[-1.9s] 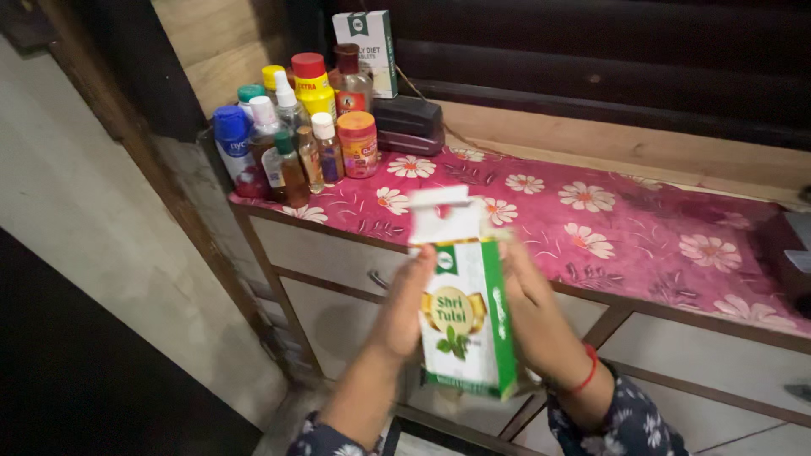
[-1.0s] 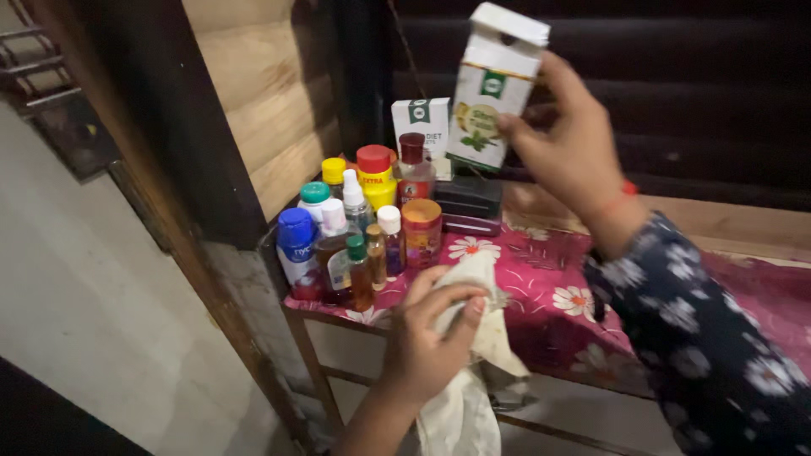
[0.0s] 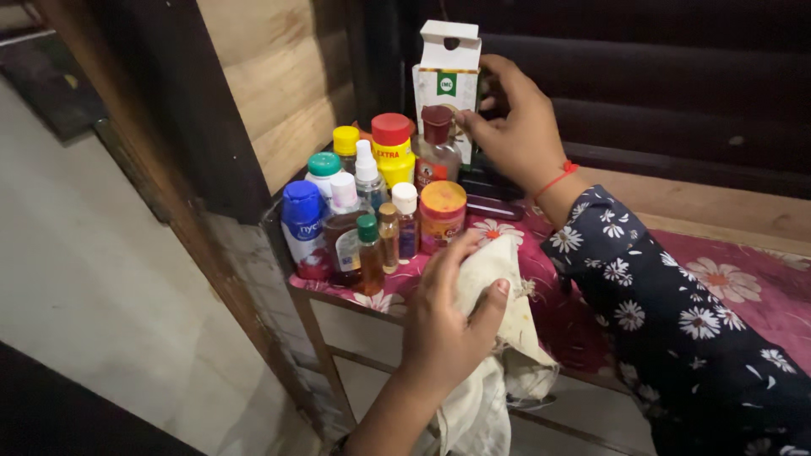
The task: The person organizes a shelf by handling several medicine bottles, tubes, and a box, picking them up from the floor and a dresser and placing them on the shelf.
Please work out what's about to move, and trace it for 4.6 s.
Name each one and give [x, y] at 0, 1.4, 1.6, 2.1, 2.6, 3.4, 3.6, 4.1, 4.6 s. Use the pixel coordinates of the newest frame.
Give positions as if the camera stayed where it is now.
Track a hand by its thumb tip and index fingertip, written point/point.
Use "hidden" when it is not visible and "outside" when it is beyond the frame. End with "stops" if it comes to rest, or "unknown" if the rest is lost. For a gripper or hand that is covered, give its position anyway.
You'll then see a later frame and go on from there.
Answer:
white and green Shri Tulsi box: [446, 95] [425, 97] stops
cream wiping cloth: [497, 355] [489, 362] [489, 364] [486, 366] [489, 356] [495, 355] [490, 356] [601, 383] outside
clear oil bottle with maroon cap: [437, 152] [435, 148] [434, 147] [429, 145] [419, 149] stops
left hand: [501, 284]/[471, 234] [503, 269]/[441, 214] [505, 271]/[443, 216] [501, 271]/[441, 218] [496, 269]/[474, 241] [498, 271]/[474, 240] [491, 266]/[456, 225] [589, 320]/[567, 269] outside/[705, 357]
right hand: [460, 116]/[477, 60] [449, 162]/[461, 143] [446, 153]/[458, 141] [447, 164]/[463, 144] [477, 176]/[487, 164] [502, 150]/[502, 143] [529, 200]/[527, 194] [595, 408]/[613, 312] outside/[716, 394]

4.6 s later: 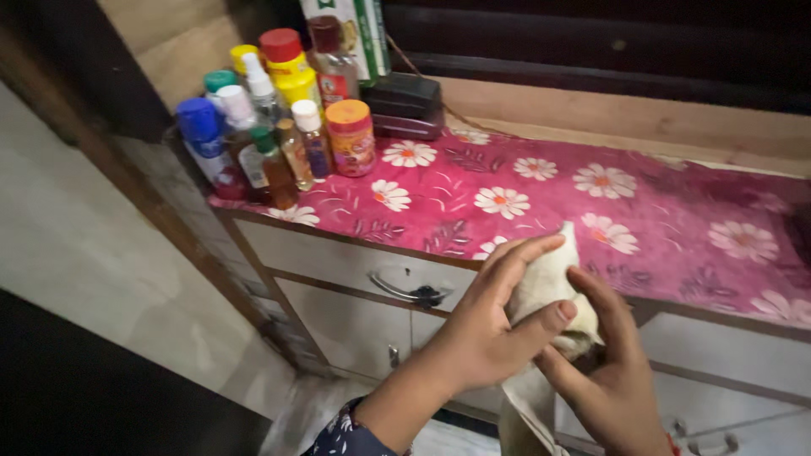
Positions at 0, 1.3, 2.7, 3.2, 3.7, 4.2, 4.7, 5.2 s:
cream wiping cloth: [547, 323] [280, 284] [276, 281] [282, 279] [286, 268] [540, 405] outside outside
pink jar with orange lid: [351, 137] [347, 129] [336, 127] [337, 124] [373, 130] stops
left hand: [575, 310]/[558, 236] [267, 202]/[179, 177] [255, 199]/[182, 162] [258, 198]/[194, 162] [273, 232]/[190, 190] [551, 421]/[542, 347] outside outside
right hand: [538, 352]/[579, 276] [334, 78]/[353, 71] [343, 148]/[362, 111] [342, 159]/[355, 124] [357, 194]/[375, 130] [541, 430]/[529, 399] outside outside

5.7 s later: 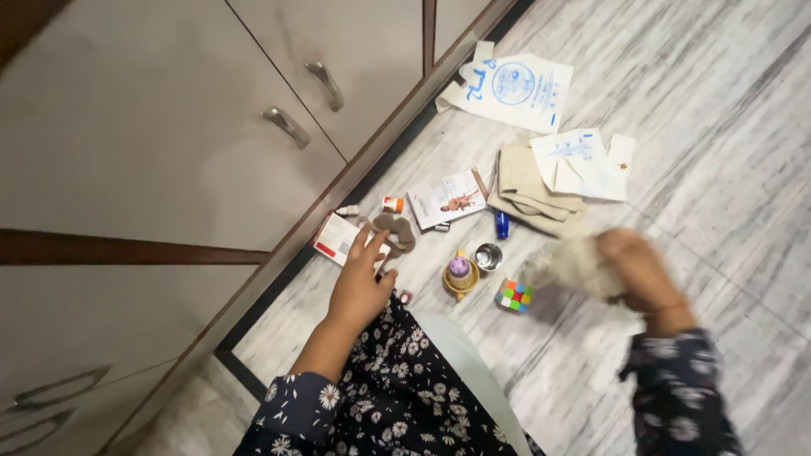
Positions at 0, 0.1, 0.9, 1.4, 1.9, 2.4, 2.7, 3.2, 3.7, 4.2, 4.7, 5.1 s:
cream wiping cloth: [573, 269] [626, 298] [505, 321] [30, 388] outside outside outside outside outside outside outside [257, 438]
white bottle with purple cap: [460, 269] [460, 269] [479, 278] [271, 268] outside outside hidden outside outside outside stops
left hand: [394, 274]/[387, 231] [404, 272]/[398, 230] [475, 297]/[466, 268] [164, 419]/[194, 334] unknown
right hand: [606, 238]/[595, 243] [537, 290]/[543, 292] [493, 298]/[489, 259] outside/[82, 392] outside outside outside outside outside outside outside [149, 394]/[117, 371]

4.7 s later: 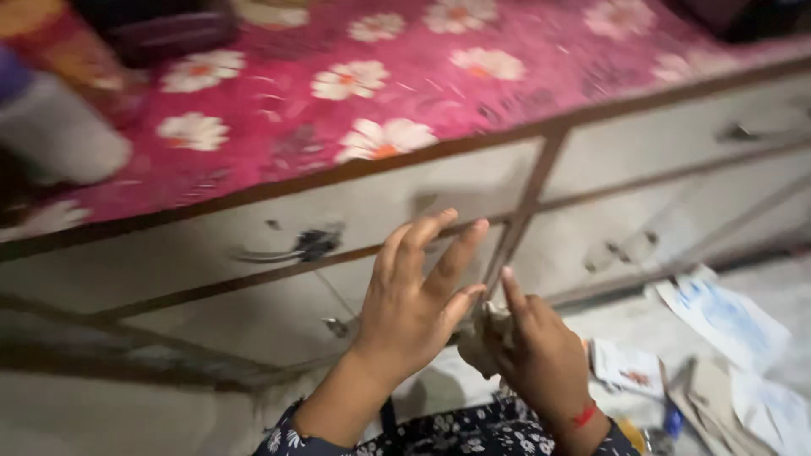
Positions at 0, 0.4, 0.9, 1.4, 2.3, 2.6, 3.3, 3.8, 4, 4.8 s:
cream wiping cloth: [482, 339] [706, 434] outside [656, 430] [644, 437] [610, 382] [703, 258] [545, 271] [525, 261] [443, 183]
small dark bottle with orange label: hidden hidden [544, 383] [544, 383] [567, 387] [581, 362] [629, 270] [523, 206] [195, 170] [74, 170]
left hand: [481, 290]/[482, 223] [592, 336]/[654, 298] [664, 366]/[679, 300] [601, 372]/[610, 333] [549, 363]/[548, 344] [595, 368]/[590, 355] [685, 282]/[682, 273] [563, 217]/[556, 182] [228, 164]/[162, 141] [96, 188]/[47, 188]
right hand: [488, 331]/[505, 266] [613, 363]/[620, 340] [746, 426]/[753, 421] [653, 410]/[658, 398] [590, 388]/[586, 382] [602, 361]/[603, 354] [740, 258]/[706, 249] [579, 189]/[546, 198] [570, 169]/[528, 187] [448, 76]/[446, 84]

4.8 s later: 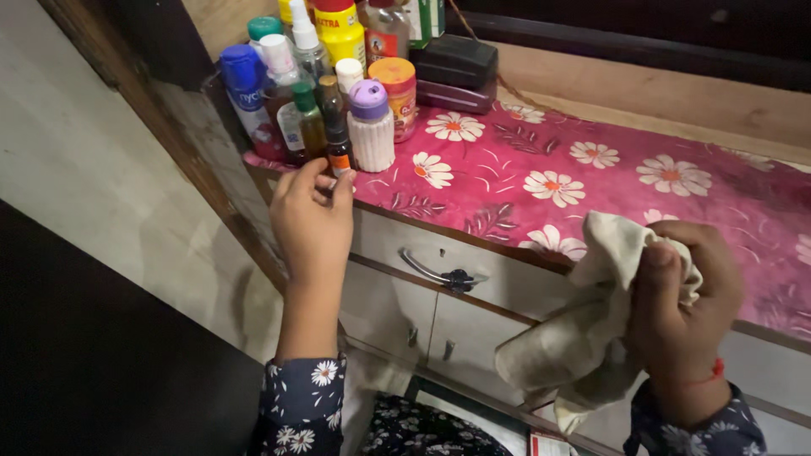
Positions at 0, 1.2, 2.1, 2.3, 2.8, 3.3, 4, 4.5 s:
cream wiping cloth: [602, 317] outside outside outside outside outside outside outside
left hand: [353, 175]/[329, 162] outside outside outside outside outside outside outside
right hand: [663, 242]/[653, 240] outside outside outside outside outside outside outside

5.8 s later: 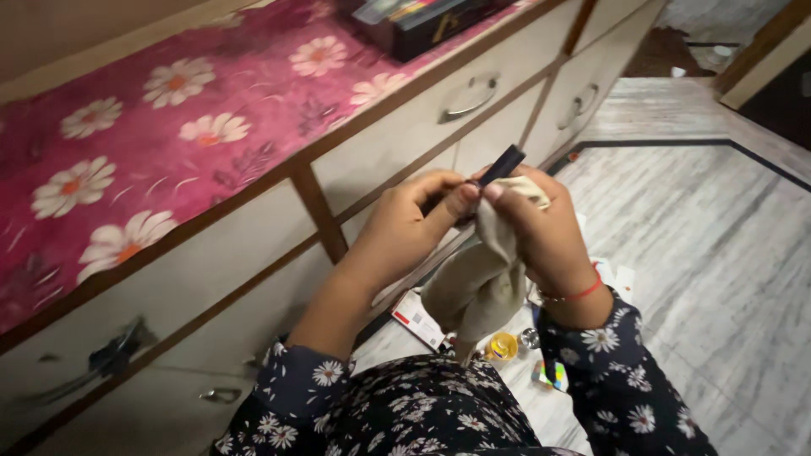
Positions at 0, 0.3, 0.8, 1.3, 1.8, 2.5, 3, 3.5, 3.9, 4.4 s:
cream wiping cloth: [482, 269] [408, 282] [192, 403] [90, 435] [172, 394] [442, 362] [485, 381] [475, 375] [472, 361] [483, 311]
dark nail polish bottle: [488, 181] [393, 182] outside outside outside hidden hidden hidden hidden hidden
small white and orange container: [455, 282] [455, 282] [455, 282] [455, 282] [455, 282] [455, 282] [455, 282] [455, 282] [453, 303] [449, 338]
left hand: [464, 191]/[464, 192] [404, 217]/[393, 192] outside outside outside [416, 320]/[413, 311] [440, 330]/[438, 315] [443, 323]/[440, 307] [437, 315]/[433, 300] [459, 300]/[454, 310]
right hand: [490, 197]/[477, 188] [454, 197]/[420, 177] [157, 345]/[142, 325] [26, 408]/[10, 379] [125, 352]/[114, 333] [457, 326]/[447, 316] [476, 330]/[478, 340] [462, 296]/[463, 288] [467, 303]/[465, 284] [472, 302]/[474, 287]

